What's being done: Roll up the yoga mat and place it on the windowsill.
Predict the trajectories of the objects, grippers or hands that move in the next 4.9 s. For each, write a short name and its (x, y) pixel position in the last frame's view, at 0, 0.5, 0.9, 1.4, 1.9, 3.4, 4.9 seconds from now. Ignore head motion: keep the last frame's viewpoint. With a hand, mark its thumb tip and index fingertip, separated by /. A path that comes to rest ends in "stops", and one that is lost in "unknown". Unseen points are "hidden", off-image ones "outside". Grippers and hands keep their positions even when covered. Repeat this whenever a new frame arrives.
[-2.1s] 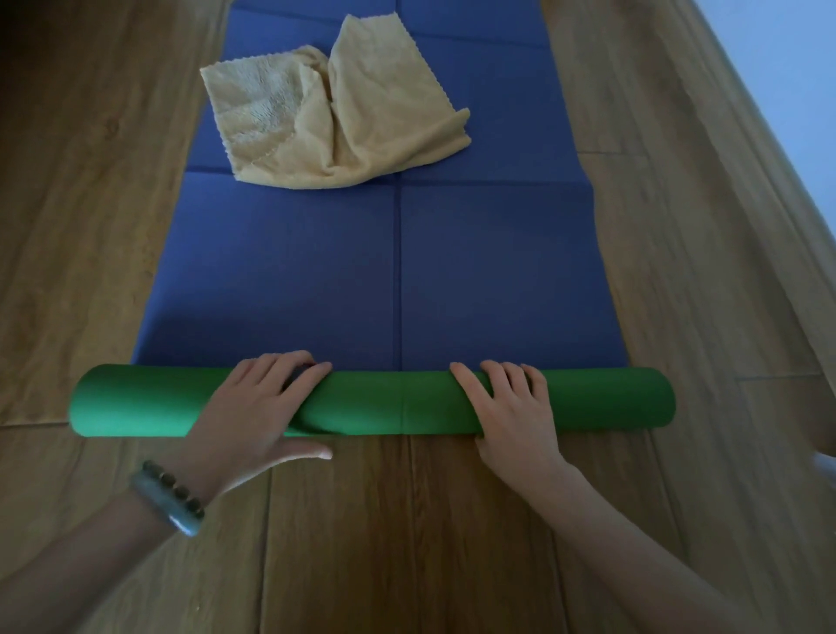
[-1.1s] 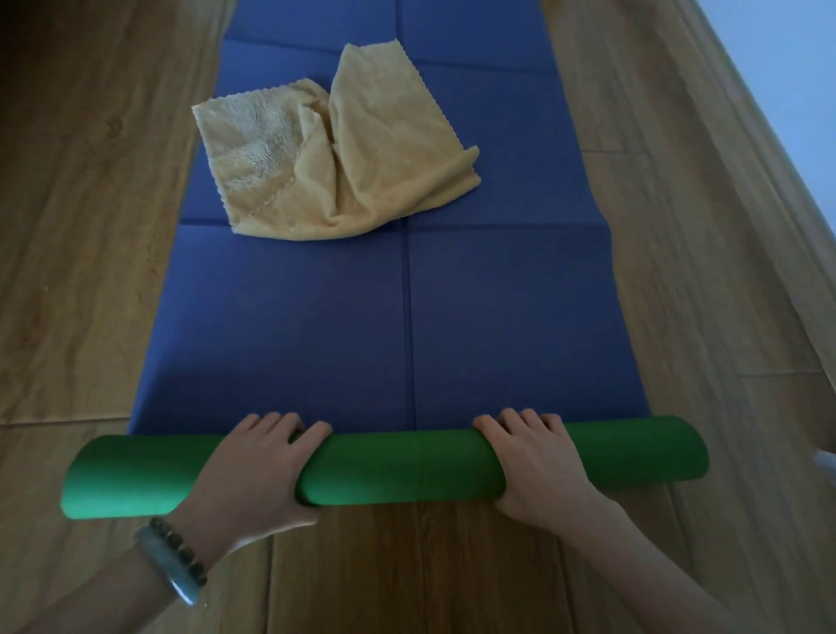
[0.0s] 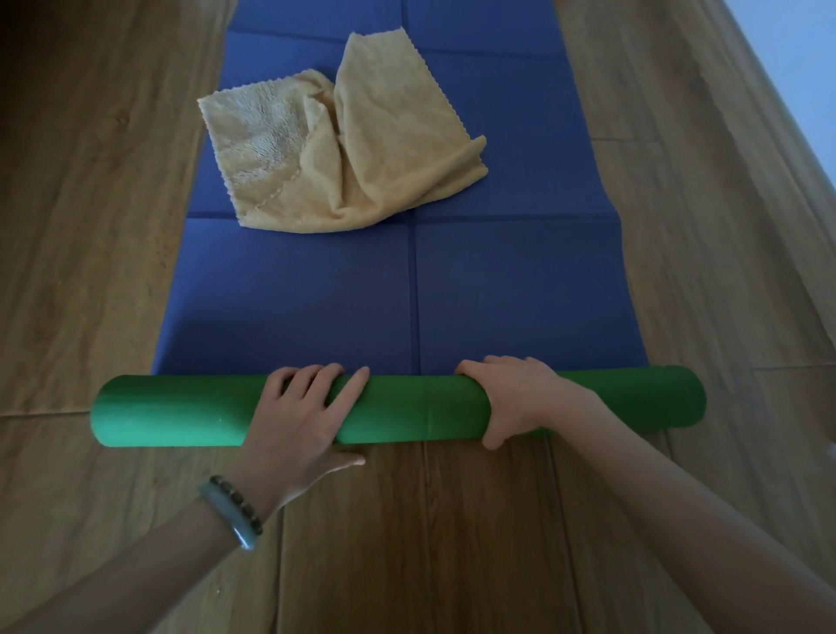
blue and green yoga mat: (408, 405) (412, 383) (409, 366) (410, 467) (408, 443) (416, 433) (427, 420)
yellow cloth: (340, 144) (340, 144) (340, 144) (340, 144) (340, 144) (340, 144) (142, 222)
left hand: (360, 471)/(354, 371) (364, 431)/(353, 357) (334, 421)/(335, 342) (337, 520)/(336, 431) (346, 498)/(346, 412) (380, 392)/(367, 392) outside
right hand: (479, 441)/(451, 373) (506, 425)/(488, 346) (489, 392)/(470, 317) (499, 499)/(467, 414) (508, 480)/(466, 411) (477, 460)/(460, 373) (505, 459)/(478, 375)

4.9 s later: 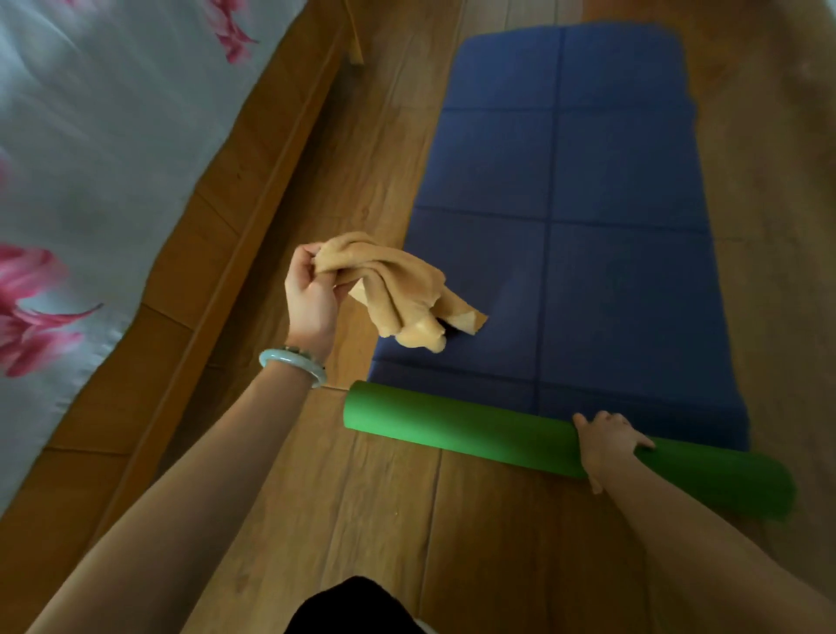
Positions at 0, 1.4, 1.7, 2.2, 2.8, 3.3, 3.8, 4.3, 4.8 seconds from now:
blue and green yoga mat: (542, 441) (536, 440) (535, 433) (573, 437) (561, 448) (559, 428) (537, 434) (538, 413) (541, 399)
yellow cloth: (389, 288) (302, 342) stops
left hand: (330, 273)/(338, 255) (472, 482)/(488, 406) (484, 447)/(506, 391) (521, 451)/(541, 396) (510, 468)/(526, 424) (520, 477)/(523, 399) (491, 461)/(503, 405) (492, 455)/(504, 381) (504, 423)/(521, 366)
right hand: (599, 481)/(585, 418) (591, 486)/(578, 417) (594, 478)/(584, 420) (638, 481)/(622, 421) (590, 523)/(590, 437) (592, 465)/(573, 400) (583, 505)/(598, 422) (594, 459)/(583, 398) (582, 437)/(580, 374)

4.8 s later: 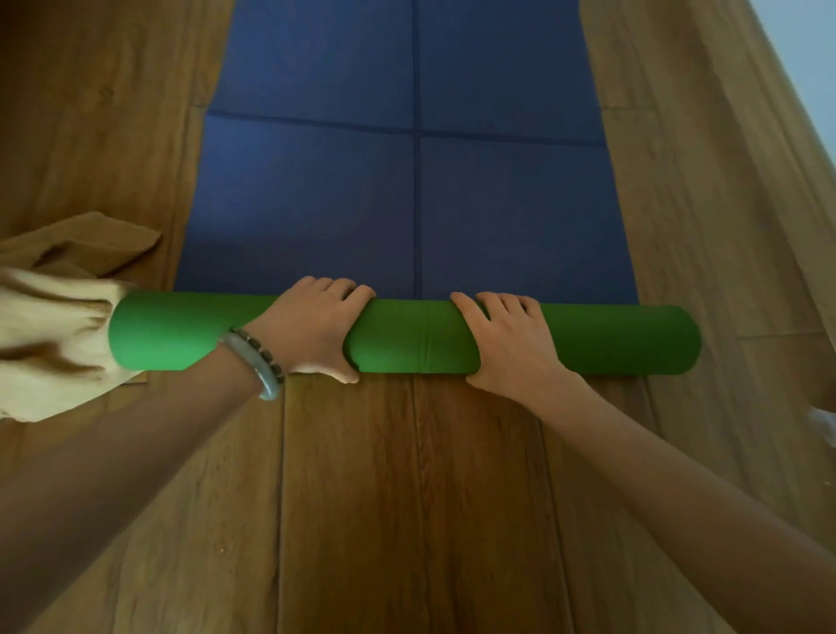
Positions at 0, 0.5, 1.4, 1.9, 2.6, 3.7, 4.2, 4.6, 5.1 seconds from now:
blue and green yoga mat: (410, 333) (411, 358) (407, 396) (405, 371) (409, 335) (414, 407) (414, 376) (416, 362) (413, 339)
left hand: (364, 376)/(378, 292) (354, 398)/(368, 313) (351, 462)/(361, 354) (354, 422)/(371, 332) (348, 386)/(357, 294) (346, 462)/(364, 363) (347, 460)/(348, 338) (350, 414)/(360, 322) (359, 392)/(366, 288)
right hand: (468, 370)/(455, 289) (472, 397)/(450, 317) (470, 432)/(444, 344) (473, 426)/(458, 328) (464, 376)/(448, 282) (492, 441)/(463, 351) (505, 420)/(455, 342) (492, 398)/(467, 303) (483, 380)/(465, 290)

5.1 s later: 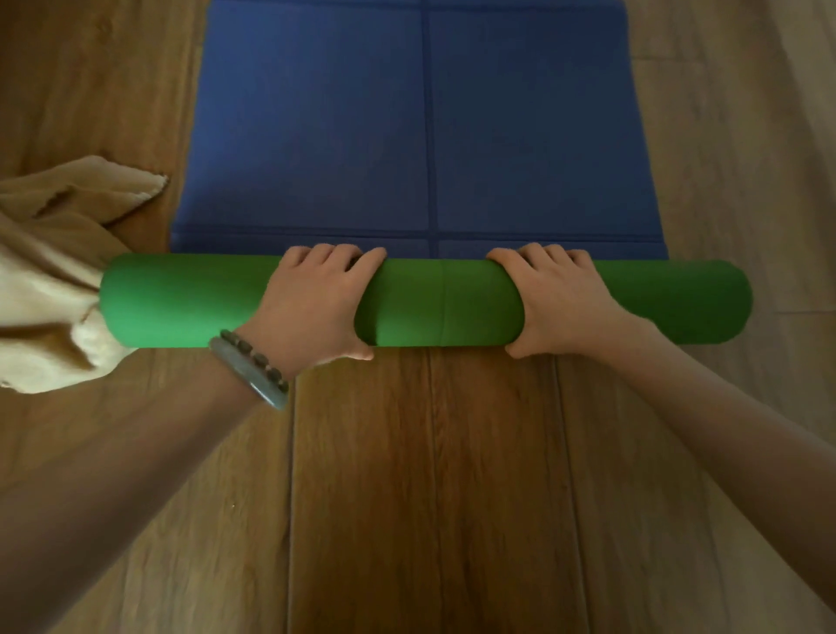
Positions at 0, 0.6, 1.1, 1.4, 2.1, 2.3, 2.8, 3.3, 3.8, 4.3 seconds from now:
blue and green yoga mat: (431, 301) (434, 271) (432, 261) (435, 294) (436, 332) (435, 333) (434, 304) (430, 287) (433, 264) (429, 257)
left hand: (373, 354)/(383, 245) (376, 323)/(384, 233) (351, 311)/(364, 214) (349, 348)/(365, 253) (354, 387)/(379, 297) (358, 412)/(376, 277) (358, 360)/(381, 269) (358, 346)/(365, 238) (369, 318)/(378, 223) (352, 311)/(374, 208)
right hand: (503, 347)/(488, 251) (498, 321)/(490, 219) (497, 306)/(480, 211) (498, 341)/(480, 245) (522, 379)/(476, 304) (523, 378)/(478, 299) (492, 365)/(487, 246) (498, 337)/(477, 237) (490, 318)/(485, 208) (492, 306)/(480, 206)

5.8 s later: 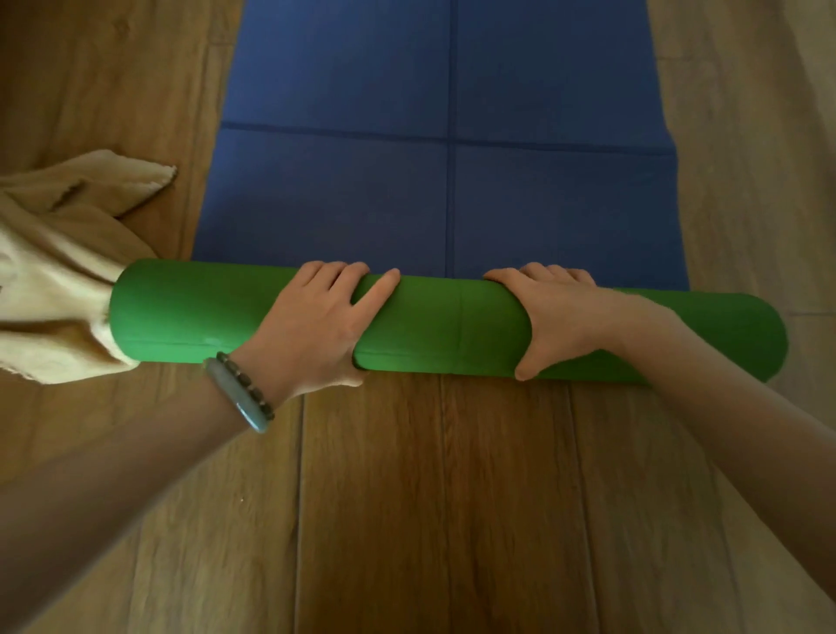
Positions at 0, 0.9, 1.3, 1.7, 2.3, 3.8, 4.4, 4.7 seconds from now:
blue and green yoga mat: (449, 324) (448, 281) (450, 261) (446, 251) (449, 345) (453, 290) (446, 250) (450, 250)
left hand: (355, 383)/(380, 271) (342, 336)/(367, 225) (356, 312)/(383, 208) (341, 309)/(371, 191) (329, 417)/(361, 290) (363, 352)/(386, 237) (343, 320)/(372, 196) (346, 307)/(372, 197)
right hand: (510, 374)/(483, 265) (497, 331)/(484, 215) (494, 318)/(491, 204) (495, 306)/(486, 193) (498, 399)/(481, 285) (498, 350)/(490, 224) (505, 309)/(490, 197) (507, 306)/(488, 197)

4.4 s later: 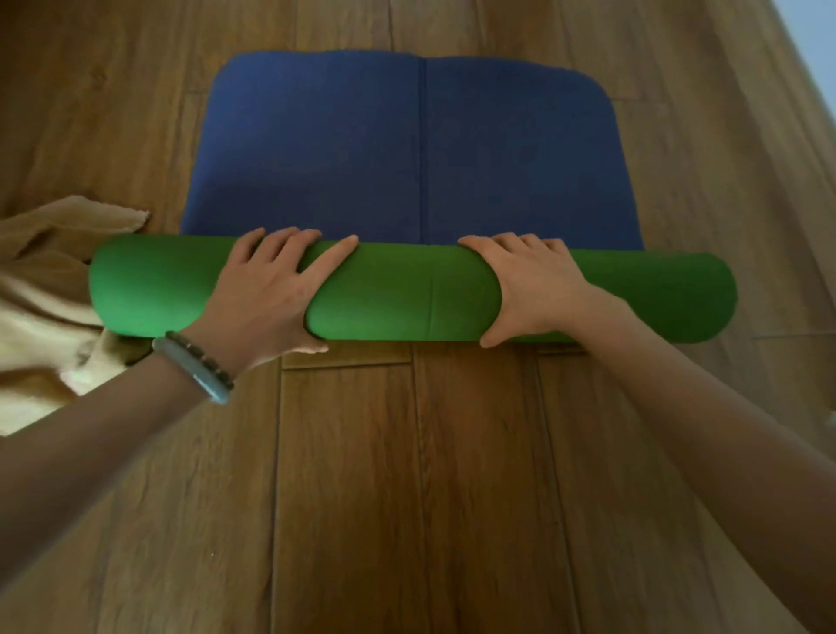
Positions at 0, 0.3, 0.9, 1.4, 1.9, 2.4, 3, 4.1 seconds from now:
blue and green yoga mat: (418, 289) (422, 289) (426, 371) (426, 339) (422, 301) (423, 287) (426, 322) (428, 319)
left hand: (318, 360)/(343, 239) (320, 347)/(343, 240) (313, 445)/(344, 322) (322, 393)/(368, 295) (336, 370)/(342, 254) (337, 349)/(349, 232) (320, 385)/(336, 276) (366, 377)/(376, 260)
right hand: (479, 345)/(460, 236) (480, 342)/(458, 236) (491, 426)/(459, 313) (483, 419)/(472, 284) (493, 351)/(455, 245) (499, 364)/(492, 242) (511, 381)/(490, 275) (462, 382)/(463, 254)

